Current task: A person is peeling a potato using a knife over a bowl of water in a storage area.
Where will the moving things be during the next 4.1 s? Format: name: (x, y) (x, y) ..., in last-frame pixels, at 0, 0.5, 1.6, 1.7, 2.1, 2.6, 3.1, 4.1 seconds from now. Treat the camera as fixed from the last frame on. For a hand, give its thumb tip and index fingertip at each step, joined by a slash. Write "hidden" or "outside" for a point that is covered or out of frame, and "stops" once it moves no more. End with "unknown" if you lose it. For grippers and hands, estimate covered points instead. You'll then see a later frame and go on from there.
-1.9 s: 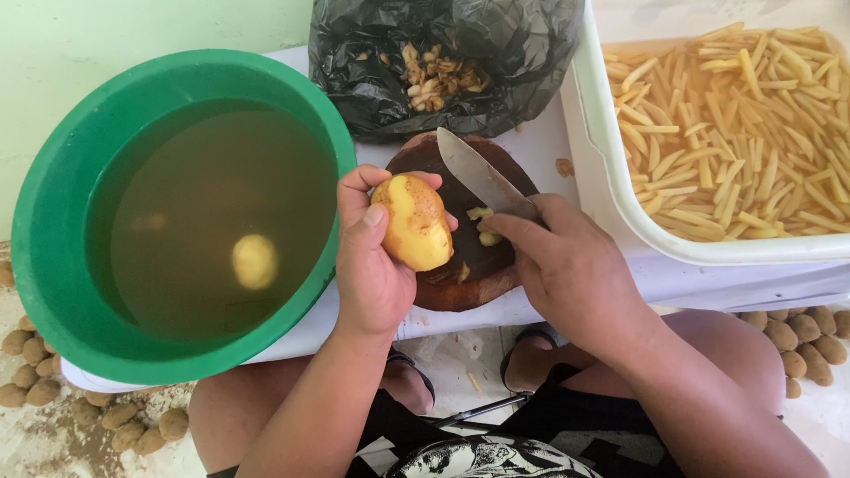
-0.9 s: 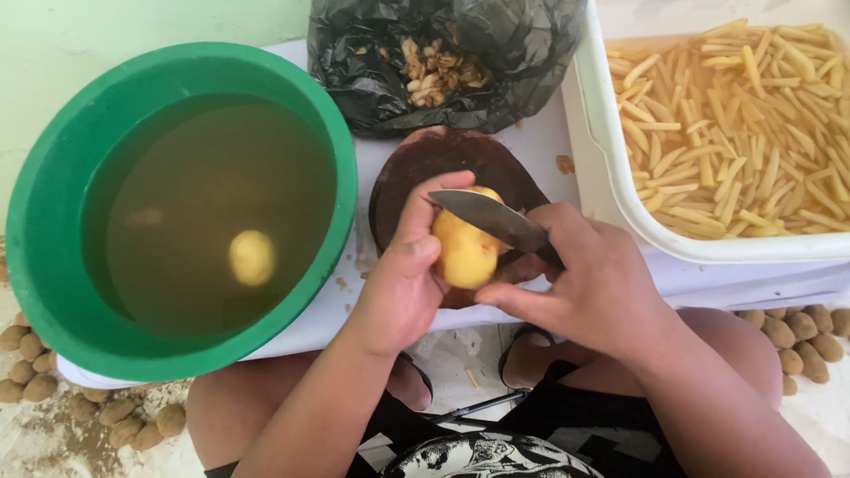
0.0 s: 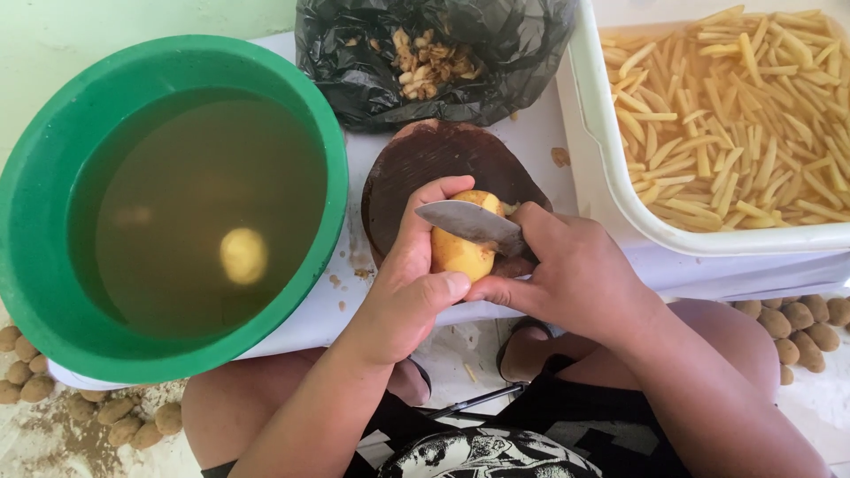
partly peeled potato: (466, 239) (464, 234) (448, 215) (448, 218) (442, 216) (444, 215) (437, 214) (409, 209)
kitchen knife with black handle: (498, 232) (490, 232) (484, 250) (477, 262) (468, 263) (465, 257) (456, 249) (503, 222)
left hand: (460, 278)/(472, 186) (458, 276)/(467, 185) (495, 291)/(438, 164) (501, 296)/(439, 164) (491, 292)/(433, 170) (497, 282)/(437, 171) (501, 267)/(434, 173) (408, 227)/(408, 156)
right hand: (474, 297)/(532, 251) (473, 293)/(504, 238) (528, 256)/(524, 234) (523, 262)/(512, 244) (509, 256)/(502, 245) (501, 254)/(499, 239) (499, 263)/(488, 238) (527, 264)/(539, 191)

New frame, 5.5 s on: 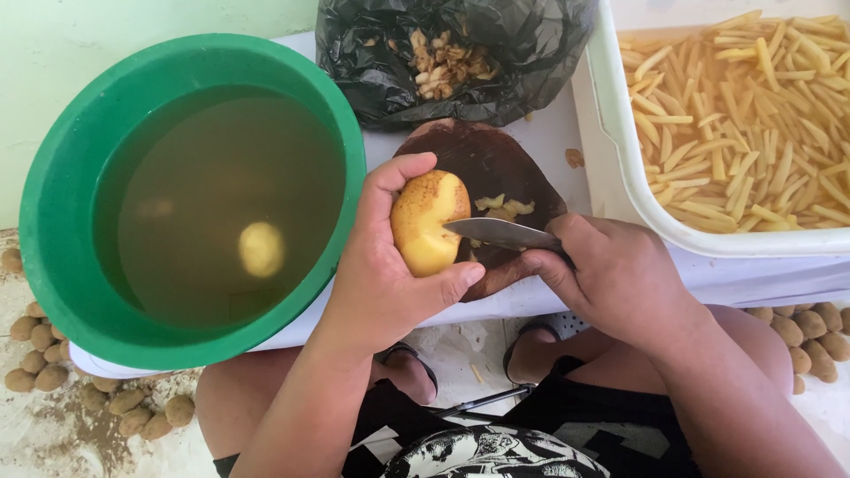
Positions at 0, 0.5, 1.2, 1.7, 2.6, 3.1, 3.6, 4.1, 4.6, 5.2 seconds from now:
partly peeled potato: (429, 222) (431, 223) (432, 222) (418, 199) (434, 214) (417, 221) (414, 236) (415, 224) (412, 233) (413, 236)
kitchen knife with black handle: (522, 236) (518, 244) (510, 256) (528, 206) (508, 247) (495, 252) (497, 253) (497, 250) (502, 261) (504, 264)
left hand: (474, 269)/(431, 164) (472, 256)/(434, 173) (482, 260)/(442, 171) (436, 211)/(421, 157) (473, 268)/(424, 170) (458, 258)/(403, 190) (466, 278)/(407, 209) (454, 264)/(401, 188) (454, 277)/(408, 201) (458, 283)/(408, 204)
right hand: (532, 258)/(557, 236) (529, 265)/(567, 259) (520, 275)/(551, 287) (567, 247)/(545, 217) (534, 272)/(523, 208) (512, 280)/(513, 219) (515, 284)/(513, 219) (516, 276)/(515, 218) (515, 286)/(529, 228) (520, 290)/(533, 232)

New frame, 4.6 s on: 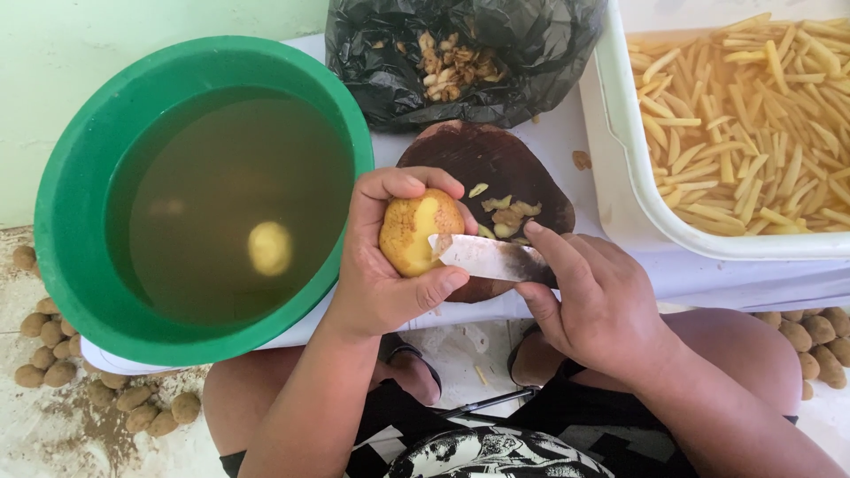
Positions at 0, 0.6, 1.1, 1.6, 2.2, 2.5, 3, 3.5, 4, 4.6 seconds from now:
partly peeled potato: (421, 232) (421, 235) (424, 240) (420, 244) (432, 225) (461, 239) (425, 211) (437, 214) (436, 206) (458, 221)
kitchen knife with black handle: (509, 262) (510, 264) (512, 265) (511, 271) (537, 219) (546, 213) (542, 188) (498, 260) (523, 242) (489, 271)
left hand: (462, 276)/(417, 201) (465, 282)/(417, 204) (467, 284)/(422, 214) (466, 293)/(420, 223) (472, 234)/(435, 180) (476, 248)/(492, 198) (416, 193)/(414, 169) (408, 188)/(425, 181) (415, 198)/(411, 181) (445, 216)/(439, 180)
right hand: (522, 286)/(536, 229) (526, 291)/(540, 233) (527, 292)/(540, 232) (523, 298)/(533, 237) (553, 256)/(585, 201) (569, 250)/(594, 199) (572, 242)/(579, 200) (536, 283)/(531, 254) (535, 299)/(549, 232) (530, 303)/(524, 255)

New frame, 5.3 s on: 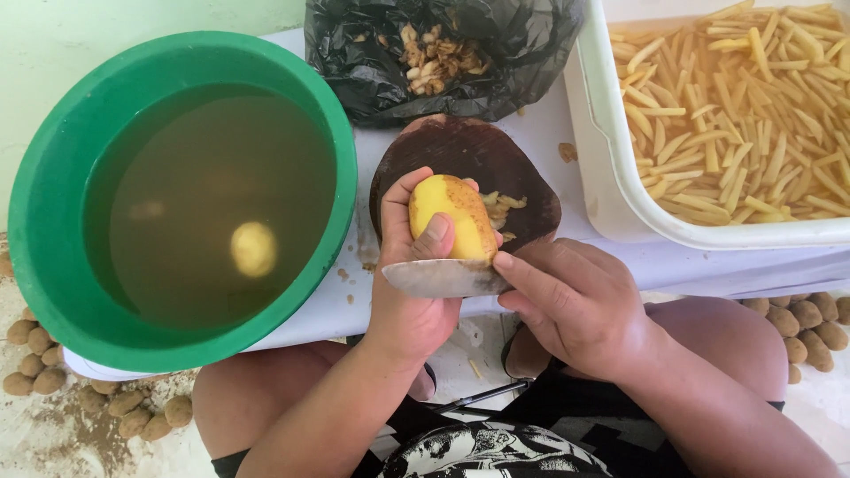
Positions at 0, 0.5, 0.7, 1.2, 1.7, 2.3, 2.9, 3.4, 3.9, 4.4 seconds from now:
partly peeled potato: (452, 223) (452, 224) (450, 226) (454, 228) (460, 232) (461, 240) (451, 240) (454, 239) (464, 251) (473, 255)
kitchen knife with black handle: (474, 276) (477, 287) (477, 292) (488, 281) (486, 281) (486, 295) (484, 299) (482, 290) (487, 280) (491, 268)
left hand: (443, 222)/(433, 179) (450, 235)/(432, 176) (445, 234)/(431, 175) (455, 249)/(437, 185) (460, 251)/(444, 192) (452, 265)/(448, 206) (443, 265)/(434, 204) (447, 262)/(440, 205) (447, 277)/(450, 210) (462, 278)/(460, 215)
right hand: (509, 299)/(501, 258) (512, 309)/(500, 260) (511, 313)/(499, 258) (516, 311)/(508, 260) (518, 308)/(504, 256) (525, 326)/(508, 260) (521, 325)/(500, 265) (514, 320)/(501, 261) (511, 312)/(507, 256) (517, 299)/(514, 250)

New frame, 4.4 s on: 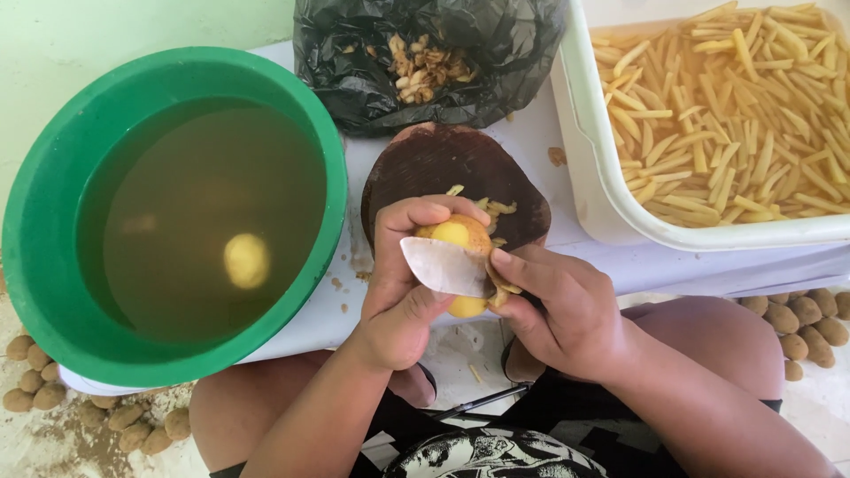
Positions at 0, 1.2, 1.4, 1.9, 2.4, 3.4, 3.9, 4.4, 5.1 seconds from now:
partly peeled potato: (456, 263) (432, 274) (429, 267) (373, 232) (383, 216) (418, 234) (420, 236) (430, 255) (432, 251)
kitchen knife with black handle: (478, 275) (459, 285) (458, 278) (477, 167) (496, 170) (449, 278) (451, 284) (453, 275) (450, 284)
left hand: (444, 286)/(442, 223) (401, 252)/(421, 227) (394, 245)/(419, 219) (352, 226)/(340, 191) (352, 198)/(366, 168) (380, 228)/(413, 195) (385, 230)/(414, 197) (416, 244)/(427, 213) (419, 239)/(450, 216)
right hand: (505, 304)/(500, 256) (498, 313)/(478, 248) (495, 305)/(476, 241) (509, 215)/(494, 185) (520, 230)/(533, 161) (479, 303)/(471, 234) (481, 311)/(473, 241) (482, 301)/(477, 251) (481, 308)/(466, 248)

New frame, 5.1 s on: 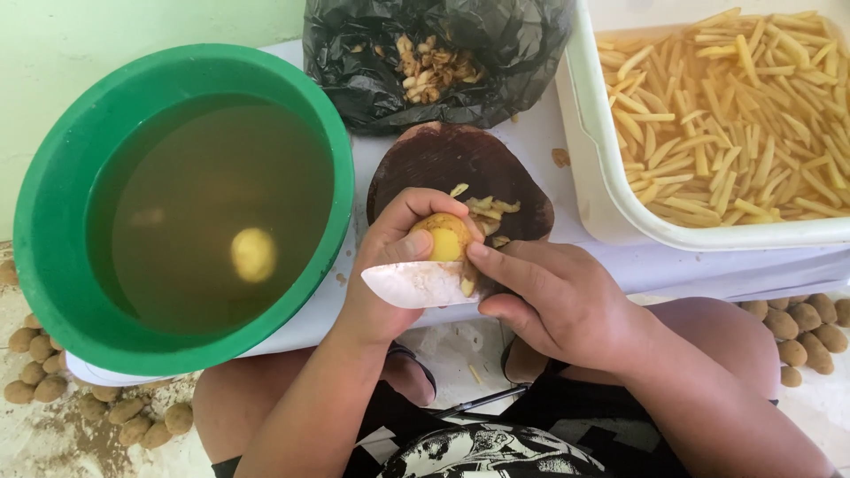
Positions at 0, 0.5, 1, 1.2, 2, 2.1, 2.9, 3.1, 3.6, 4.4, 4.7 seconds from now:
partly peeled potato: (441, 250) (440, 261) (394, 222) (394, 218) (418, 214) (415, 216) (420, 223) (426, 225) (441, 238) (440, 243) (447, 246)
kitchen knife with black handle: (457, 283) (463, 280) (482, 175) (479, 168) (472, 252) (473, 258) (466, 255) (464, 251) (454, 253) (457, 260) (465, 261)
left hand: (429, 237)/(459, 215) (441, 240)/(470, 228) (373, 200)/(395, 173) (377, 197)/(395, 171) (377, 197)/(403, 165) (375, 197)/(399, 164) (384, 195)/(418, 168) (390, 199)/(420, 172) (407, 227)/(429, 184) (402, 238)/(425, 192) (416, 241)/(434, 195)
right hand: (487, 307)/(474, 247) (493, 310)/(480, 252) (515, 227)/(485, 200) (517, 222)/(496, 180) (504, 279)/(500, 235) (505, 285)/(501, 241) (494, 281)/(499, 239) (494, 280)/(502, 237) (481, 286)/(490, 241) (484, 292)/(486, 233) (495, 293)/(490, 234)

